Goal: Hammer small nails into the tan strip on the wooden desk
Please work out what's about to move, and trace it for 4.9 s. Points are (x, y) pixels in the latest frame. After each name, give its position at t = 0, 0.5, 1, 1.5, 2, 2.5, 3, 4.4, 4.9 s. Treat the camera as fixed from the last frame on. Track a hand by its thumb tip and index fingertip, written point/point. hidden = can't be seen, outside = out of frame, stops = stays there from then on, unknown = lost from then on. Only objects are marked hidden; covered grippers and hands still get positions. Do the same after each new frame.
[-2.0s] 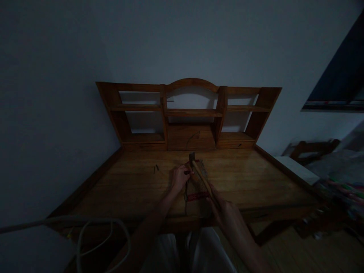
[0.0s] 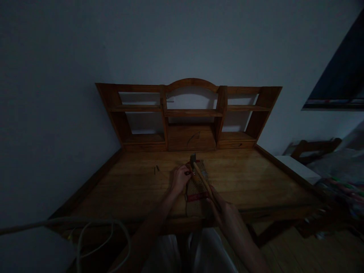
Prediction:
wooden-handled hammer: (202, 177) (202, 178) (202, 178) (202, 177) (206, 175) (219, 171) (220, 172) stops
left hand: (192, 173)/(191, 175) (192, 172)/(193, 175) (193, 172)/(193, 175) (193, 173)/(193, 176) (193, 171)/(193, 173) (189, 171)/(196, 169) (189, 171)/(196, 166) (188, 172)/(195, 163) (188, 173)/(194, 161)
right hand: (210, 201)/(210, 187) (210, 201)/(210, 186) (211, 201)/(212, 186) (211, 201)/(212, 186) (214, 198)/(214, 184) (226, 185)/(222, 179) stops

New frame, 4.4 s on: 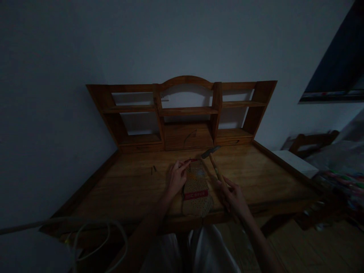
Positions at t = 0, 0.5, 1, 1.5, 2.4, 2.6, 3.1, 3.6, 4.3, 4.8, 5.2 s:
wooden-handled hammer: (217, 171) (216, 171) (216, 171) (216, 171) (216, 171) (216, 171) (215, 170) (215, 170) (215, 171) (208, 176) (200, 179)
small dark nail: (155, 168) (155, 168) (155, 168) hidden hidden (165, 155) (188, 165) (190, 169) (191, 171) (191, 172) (188, 172)
right hand: (221, 183)/(217, 177) (221, 182)/(217, 178) (221, 183)/(217, 178) (221, 183)/(216, 177) (221, 183)/(216, 178) (221, 183)/(216, 179) (220, 183)/(216, 178) (219, 183)/(216, 178) (219, 182)/(216, 178) (216, 199)/(215, 185) (209, 206)/(209, 190)

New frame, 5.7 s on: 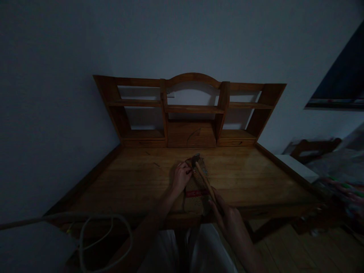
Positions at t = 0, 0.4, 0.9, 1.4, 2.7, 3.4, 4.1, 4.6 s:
wooden-handled hammer: (204, 177) (205, 178) (204, 178) (215, 175) (206, 177) (206, 176) (219, 169) (220, 169)
left hand: (192, 171)/(193, 174) (192, 171)/(193, 173) (193, 172)/(193, 174) (192, 170)/(194, 164) (192, 171)/(193, 169) (192, 172)/(194, 170) (190, 170)/(195, 164) (189, 171)/(195, 165)
right hand: (213, 204)/(212, 188) (213, 204)/(212, 189) (213, 203)/(212, 187) (222, 198)/(222, 183) (214, 201)/(213, 186) (216, 201)/(214, 186) (226, 183)/(222, 176) (226, 182)/(222, 175)

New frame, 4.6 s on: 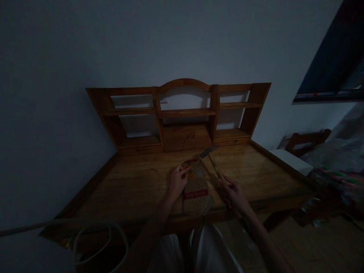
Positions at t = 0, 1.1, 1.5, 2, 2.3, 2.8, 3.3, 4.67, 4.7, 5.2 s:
wooden-handled hammer: (216, 169) (216, 169) (217, 169) (219, 168) (210, 172) (203, 177) (203, 178) (221, 160) stops
right hand: (222, 181)/(218, 175) (222, 181)/(217, 176) (222, 180)/(218, 176) (222, 182)/(219, 177) (219, 192)/(217, 180) (213, 199)/(212, 185) (213, 201)/(211, 186) (226, 171)/(224, 173) stops

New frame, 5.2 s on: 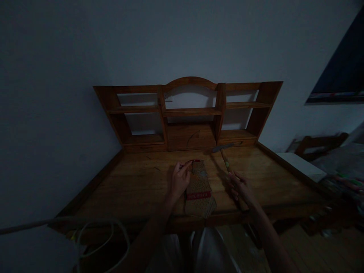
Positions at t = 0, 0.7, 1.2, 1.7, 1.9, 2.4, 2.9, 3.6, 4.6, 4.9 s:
wooden-handled hammer: (227, 163) (228, 164) (229, 164) (227, 163) (227, 164) (227, 164) (226, 164) (227, 165) (209, 185) (209, 182)
small dark nail: (157, 168) (160, 165) (185, 170) (193, 171) (193, 171) (193, 172) stops
left hand: (187, 170)/(191, 163) (159, 168)/(158, 171) (183, 169)/(182, 169) (193, 173)/(192, 173) (192, 173)/(192, 173) (192, 175)/(193, 175) (193, 175)/(194, 174) (194, 176)/(195, 176) stops
right hand: (231, 175)/(230, 178) (231, 175)/(229, 177) (233, 175)/(230, 177) (231, 176)/(230, 178) (231, 176)/(230, 177) (231, 176)/(230, 177) (231, 176)/(229, 177) (230, 176)/(229, 177) (219, 210)/(218, 193) (218, 209)/(216, 191)

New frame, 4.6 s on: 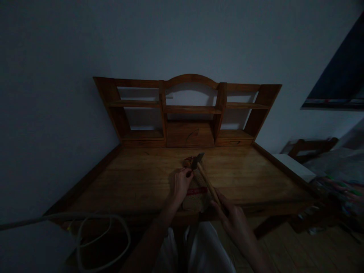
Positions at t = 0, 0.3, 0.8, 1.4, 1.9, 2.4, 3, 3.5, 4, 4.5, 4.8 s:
wooden-handled hammer: (207, 180) (207, 178) (205, 179) (206, 178) (211, 177) (226, 173) (221, 174) stops
right hand: (216, 204)/(215, 189) (216, 203)/(214, 186) (214, 206)/(213, 188) (216, 205)/(215, 187) (218, 202)/(218, 187) (227, 186)/(226, 180) (224, 185)/(221, 181) stops

